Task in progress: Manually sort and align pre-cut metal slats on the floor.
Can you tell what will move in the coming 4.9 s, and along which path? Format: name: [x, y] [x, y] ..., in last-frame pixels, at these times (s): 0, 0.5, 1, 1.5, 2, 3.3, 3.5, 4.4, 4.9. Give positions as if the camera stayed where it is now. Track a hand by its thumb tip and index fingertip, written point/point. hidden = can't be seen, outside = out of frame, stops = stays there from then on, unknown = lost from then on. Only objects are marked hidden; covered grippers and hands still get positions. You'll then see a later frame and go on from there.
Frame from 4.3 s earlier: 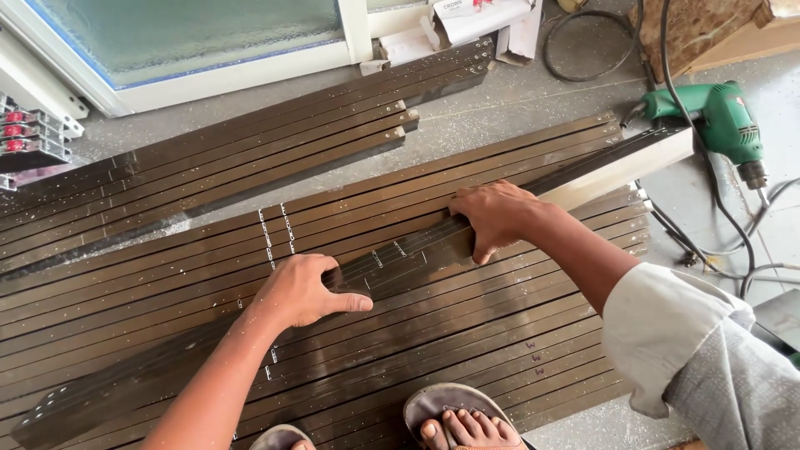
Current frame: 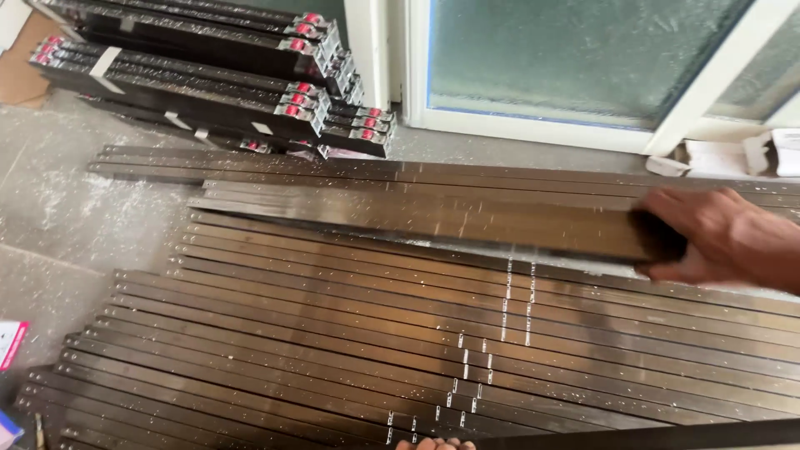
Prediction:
bundle of bronze metal slats with bold white marks: hidden hidden outside [571, 245] [530, 226] [507, 255] stops
bundle of bronze metal slats with thin white marks: [500, 222] [458, 337] [475, 374] [471, 379] [471, 379] [518, 407] outside [575, 442] [583, 446]
right hand: [645, 270]/[640, 218] [688, 414]/[672, 345] outside/[635, 397] [720, 300]/[729, 240] [672, 274]/[673, 223] outside/[677, 399] outside/[763, 430] outside/[736, 420] outside/[728, 418]

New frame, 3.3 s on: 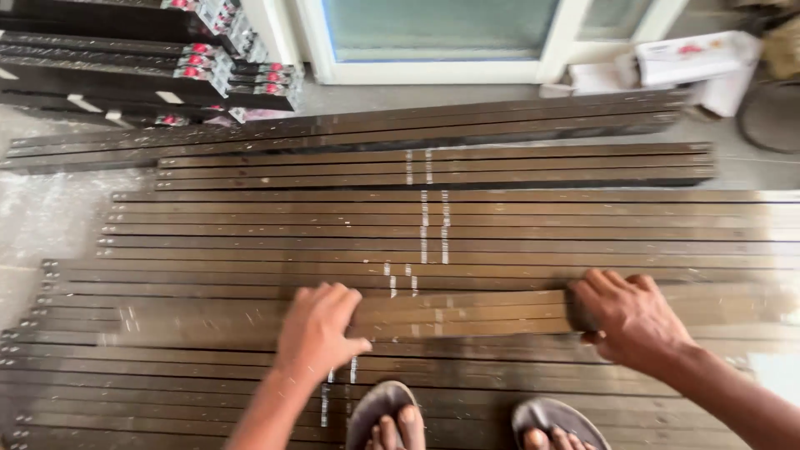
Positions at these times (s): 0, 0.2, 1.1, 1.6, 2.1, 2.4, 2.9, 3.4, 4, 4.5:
bundle of bronze metal slats with thin white marks: [444, 315] [503, 341] stops
left hand: [367, 349]/[359, 297] [421, 381]/[407, 331] [192, 373]/[166, 358] [203, 372]/[171, 357] [205, 373]/[170, 357] [207, 373]/[171, 357] [205, 370]/[179, 357] stops
right hand: [591, 343]/[573, 285] [649, 351]/[639, 296] [586, 368]/[619, 292] [580, 367]/[611, 291] [581, 366]/[610, 291] [581, 364]/[610, 291] [583, 364]/[612, 292] [588, 363]/[610, 293] [585, 363]/[606, 295] [580, 366]/[601, 297]

